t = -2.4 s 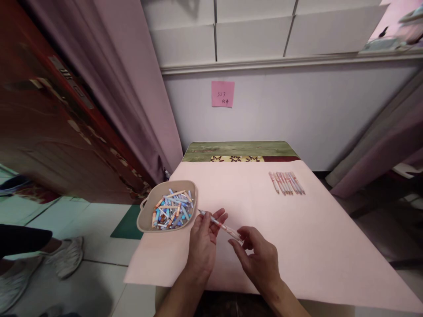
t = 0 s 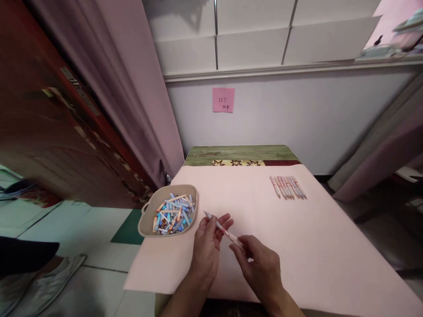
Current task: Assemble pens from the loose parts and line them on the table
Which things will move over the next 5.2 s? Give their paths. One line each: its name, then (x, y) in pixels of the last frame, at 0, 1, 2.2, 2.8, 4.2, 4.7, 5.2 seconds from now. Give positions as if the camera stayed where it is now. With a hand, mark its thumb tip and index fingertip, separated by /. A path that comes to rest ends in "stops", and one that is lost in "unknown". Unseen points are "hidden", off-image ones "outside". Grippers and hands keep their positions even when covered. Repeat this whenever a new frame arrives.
pink patterned pen: (224, 231) (224, 233) hidden (270, 182) (274, 183) stops
left hand: (217, 216)/(215, 219) (223, 226)/(227, 226) (231, 246)/(241, 245) (225, 240)/(227, 226) (225, 239)/(227, 226) (226, 240)/(228, 227) (226, 246)/(230, 231)
right hand: (235, 247)/(238, 245) (236, 250)/(238, 261) (246, 257)/(243, 257) (273, 188)/(274, 190) (299, 186)/(306, 184) (275, 187)/(290, 181) (267, 192)/(272, 180)

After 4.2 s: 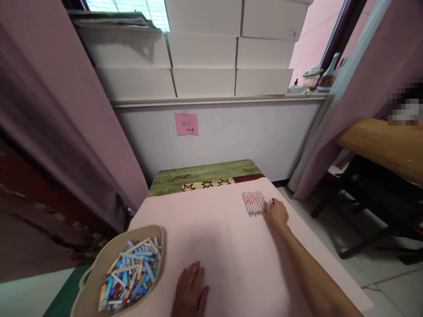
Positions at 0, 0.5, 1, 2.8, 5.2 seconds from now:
left hand: (203, 288)/(204, 271) (204, 289)/(205, 272) (204, 299)/(206, 277) (123, 276)/(131, 272) (132, 267)/(136, 261)
right hand: (267, 203)/(272, 199) (247, 207)/(259, 198) (240, 216)/(243, 202) (224, 249)/(222, 246) (224, 250)/(222, 246)

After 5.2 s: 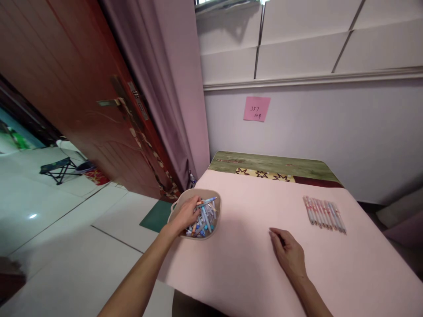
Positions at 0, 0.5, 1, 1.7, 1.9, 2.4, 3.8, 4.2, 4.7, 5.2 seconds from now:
beige basket of pen parts: (197, 214) (197, 214) (197, 214) (197, 214) (197, 214) (197, 214) (205, 221) stops
plain peach pen tube: hidden hidden hidden (240, 223) (239, 226) (243, 230) (259, 228) (256, 229) (252, 226) (252, 231)
peach patterned pen barrel: hidden hidden (196, 206) (200, 216) (206, 217) (225, 228) (244, 229) (241, 232) (237, 230) (238, 236)
left hand: (199, 209)/(202, 206) (213, 210)/(215, 210) (206, 204)/(201, 209) (202, 212)/(202, 217) (208, 215)/(206, 216) (232, 229)/(227, 228) (201, 213)/(204, 214) (202, 214)/(208, 213) (193, 214)/(198, 216) unknown
right hand: (273, 234)/(271, 231) (274, 234)/(271, 231) (264, 231)/(261, 228) (239, 225)/(238, 229) (239, 224)/(237, 230) (233, 227)/(228, 229) (247, 225)/(247, 223) (244, 227)/(244, 227) (245, 222)/(240, 226) (244, 227)/(241, 236)

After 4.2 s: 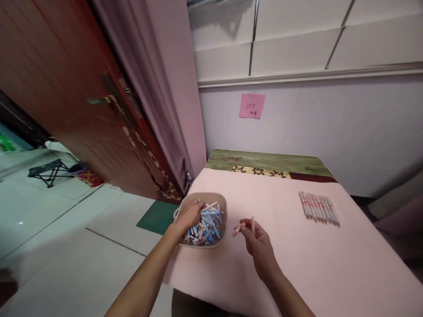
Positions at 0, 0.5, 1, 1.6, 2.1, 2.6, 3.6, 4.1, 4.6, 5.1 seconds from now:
left hand: (199, 212)/(206, 211) (190, 214)/(195, 214) unknown
right hand: (242, 224)/(241, 224) (242, 220)/(237, 223) (241, 224)/(238, 233) (242, 223)/(238, 231) (242, 224)/(238, 233) stops

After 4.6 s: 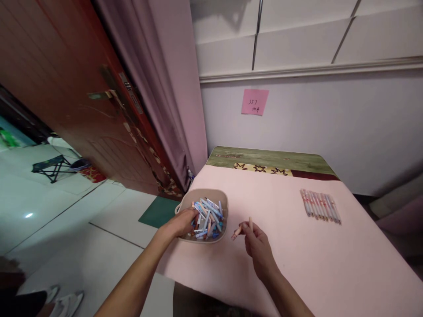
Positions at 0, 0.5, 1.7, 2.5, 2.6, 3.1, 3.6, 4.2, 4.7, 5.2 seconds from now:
plain peach pen tube: (251, 225) (252, 226) (263, 222) (278, 227) (278, 227) (271, 227) (260, 230) (256, 230) (253, 230) (252, 229)
peach patterned pen barrel: (237, 232) (238, 232) (243, 221) (255, 222) (255, 222) (251, 224) (249, 226) (248, 227) (244, 228) (242, 226)
left hand: (192, 231)/(196, 226) (196, 215)/(199, 214) unknown
right hand: (243, 222)/(239, 231) (244, 223)/(240, 231) (252, 220)/(249, 219) (267, 220)/(263, 218) (267, 221)/(263, 218) (261, 223)/(256, 222) (253, 227)/(247, 230) (255, 229)/(247, 230) (251, 229)/(244, 230) (250, 228)/(242, 228)

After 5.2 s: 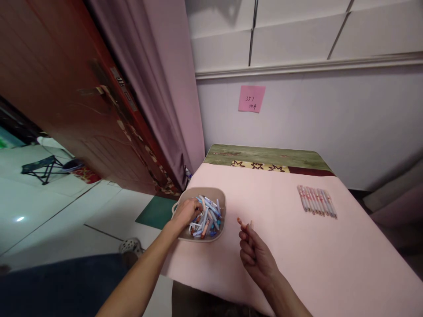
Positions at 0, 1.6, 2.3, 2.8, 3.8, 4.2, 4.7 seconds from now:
left hand: (199, 212)/(202, 214) (199, 214)/(202, 213) (201, 214)/(203, 213) (201, 212)/(201, 215) (235, 217)/(237, 219) (237, 218)/(242, 217) (244, 225)/(242, 224)

